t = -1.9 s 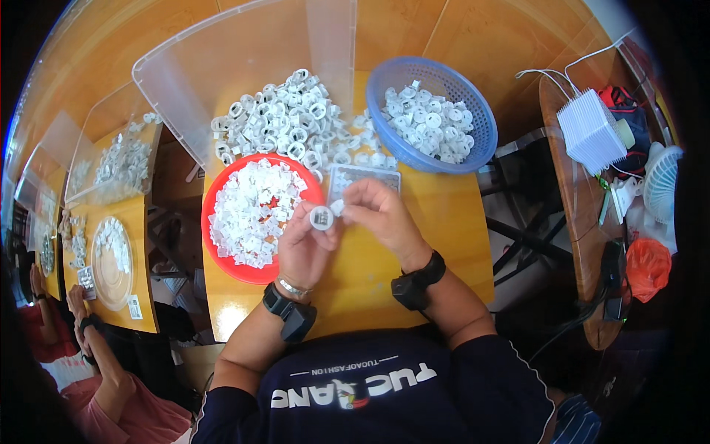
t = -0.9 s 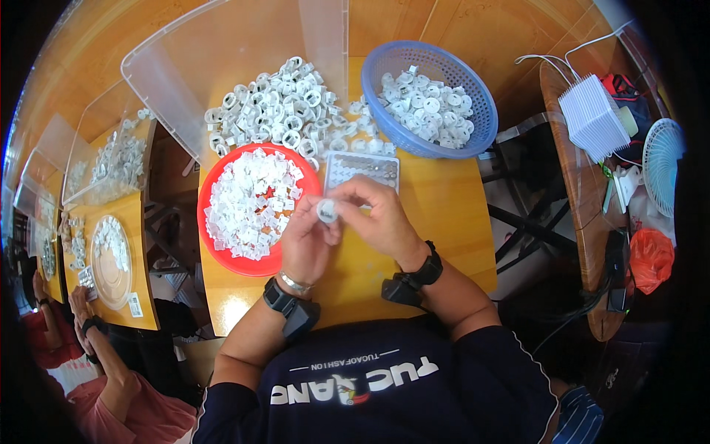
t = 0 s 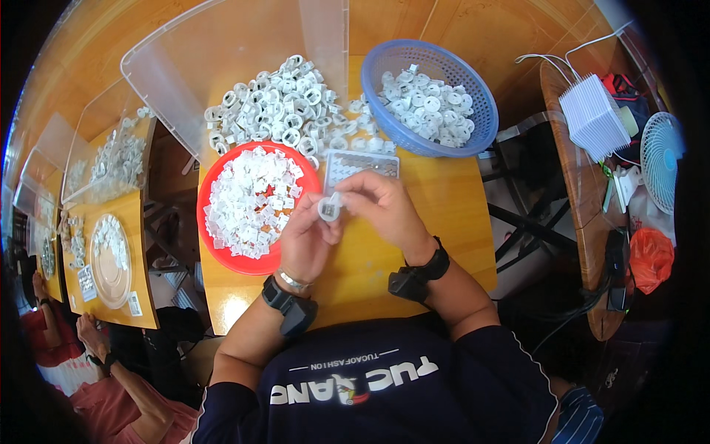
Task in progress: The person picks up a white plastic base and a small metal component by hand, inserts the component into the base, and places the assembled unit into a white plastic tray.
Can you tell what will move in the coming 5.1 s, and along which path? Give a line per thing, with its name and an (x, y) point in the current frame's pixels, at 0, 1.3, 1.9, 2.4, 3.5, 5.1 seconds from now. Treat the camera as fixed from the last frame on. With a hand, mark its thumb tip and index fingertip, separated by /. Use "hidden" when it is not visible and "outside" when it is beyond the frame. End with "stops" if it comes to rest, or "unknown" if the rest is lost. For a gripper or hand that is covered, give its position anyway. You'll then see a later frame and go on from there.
small white plastic insert: (336, 199) (330, 210) (329, 209) (329, 208) (327, 212) hidden
left hand: (314, 202)/(324, 203) (316, 205)/(323, 204) (312, 204)/(322, 205) (310, 204)/(321, 204) (314, 206)/(321, 206) (328, 214)/(331, 201)
right hand: (343, 199)/(341, 196) (336, 207)/(340, 207) (336, 206)/(340, 205) (337, 204)/(338, 204) (331, 211)/(336, 213) (338, 210)/(343, 201)

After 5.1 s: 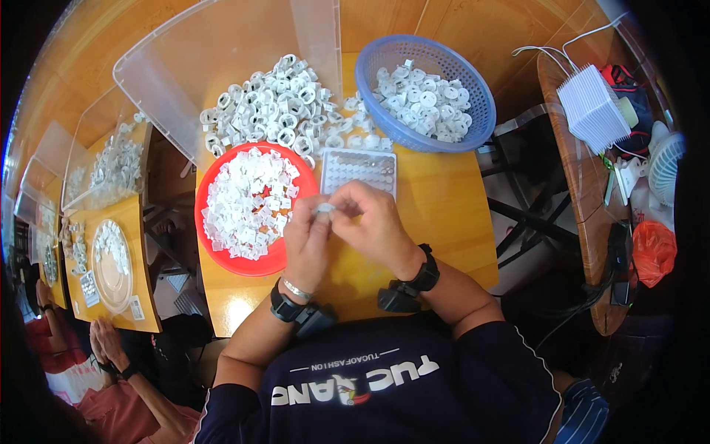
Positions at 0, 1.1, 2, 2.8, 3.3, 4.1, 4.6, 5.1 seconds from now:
left hand: (325, 214)/(328, 202) (339, 222)/(345, 213) (307, 200)/(328, 193) (307, 200)/(325, 199) (306, 204)/(324, 193) (293, 201)/(317, 201) (303, 203)/(321, 196) (305, 207)/(321, 205)
right hand: (335, 210)/(339, 201) (322, 149)/(321, 139) (332, 204)/(338, 204) (335, 210)/(327, 202) (331, 202)/(328, 193) (318, 222)/(311, 200) (360, 181)/(356, 164) (376, 166)/(375, 165)

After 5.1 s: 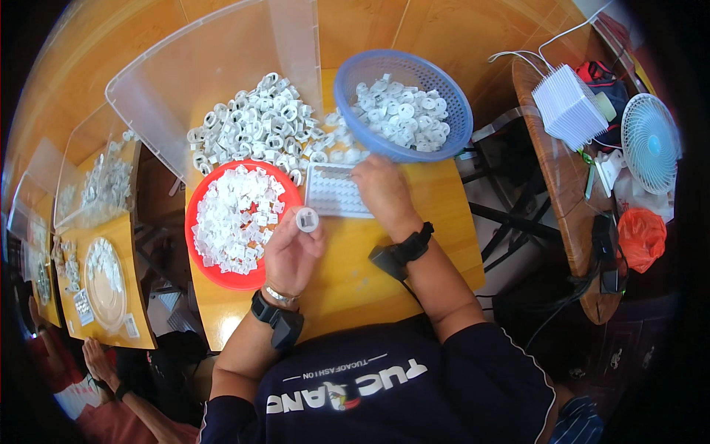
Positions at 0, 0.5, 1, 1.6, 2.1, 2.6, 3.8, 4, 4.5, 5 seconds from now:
small metal pin: hidden hidden (336, 189) (311, 218) (322, 209) (315, 217) (302, 213) (307, 215) stops
right hand: (358, 177)/(357, 177) (366, 178)/(361, 178) (344, 189)/(344, 184) (320, 217)/(320, 211) (332, 207)/(322, 197) (322, 217)/(320, 213) (308, 223)/(301, 213) (305, 222)/(297, 214) (307, 217)/(301, 219) (315, 220)/(318, 217)

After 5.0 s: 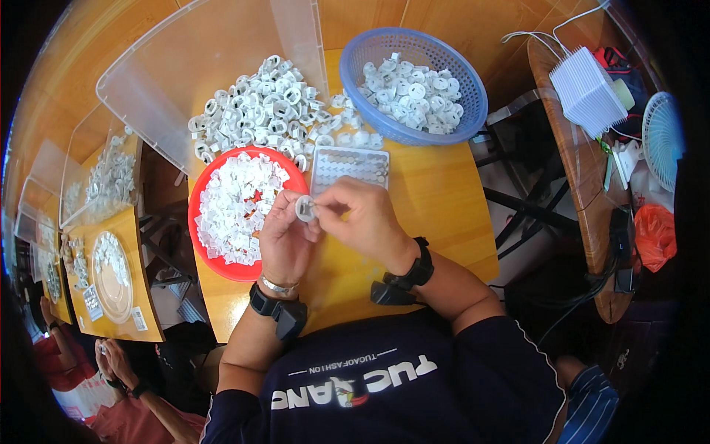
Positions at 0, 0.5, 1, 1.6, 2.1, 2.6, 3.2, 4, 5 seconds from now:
round white plastic base: (305, 208) (316, 213) (321, 214) (322, 218) (307, 210) (302, 207) (303, 207) (304, 207) (309, 210)
small metal pin: (312, 204) (320, 210) (325, 211) (326, 213) hidden hidden hidden hidden hidden
left hand: (291, 202)/(302, 202) (307, 208)/(312, 207) (313, 209)/(320, 211) (312, 208)/(319, 212) (294, 205)/(304, 204) (287, 206)/(297, 202) (287, 203)/(298, 203) (286, 205)/(297, 203) (292, 205)/(304, 205)
right hand: (320, 208)/(324, 205) (328, 210)/(338, 212) (333, 212)/(339, 214) (332, 214)/(337, 214) (323, 214)/(330, 215) (320, 217)/(311, 206) (366, 169)/(361, 162) (362, 170)/(361, 167) (346, 174)/(347, 173)

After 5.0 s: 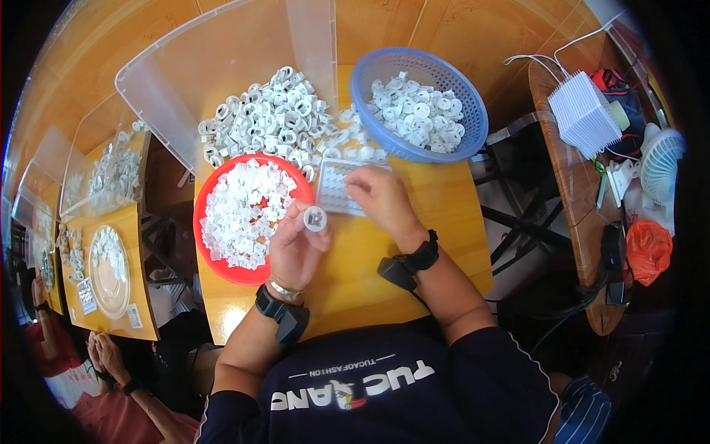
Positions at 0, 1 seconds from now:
small metal component: (345, 184) (322, 209)
right hand: (350, 187)/(352, 185) (330, 211)/(323, 205)

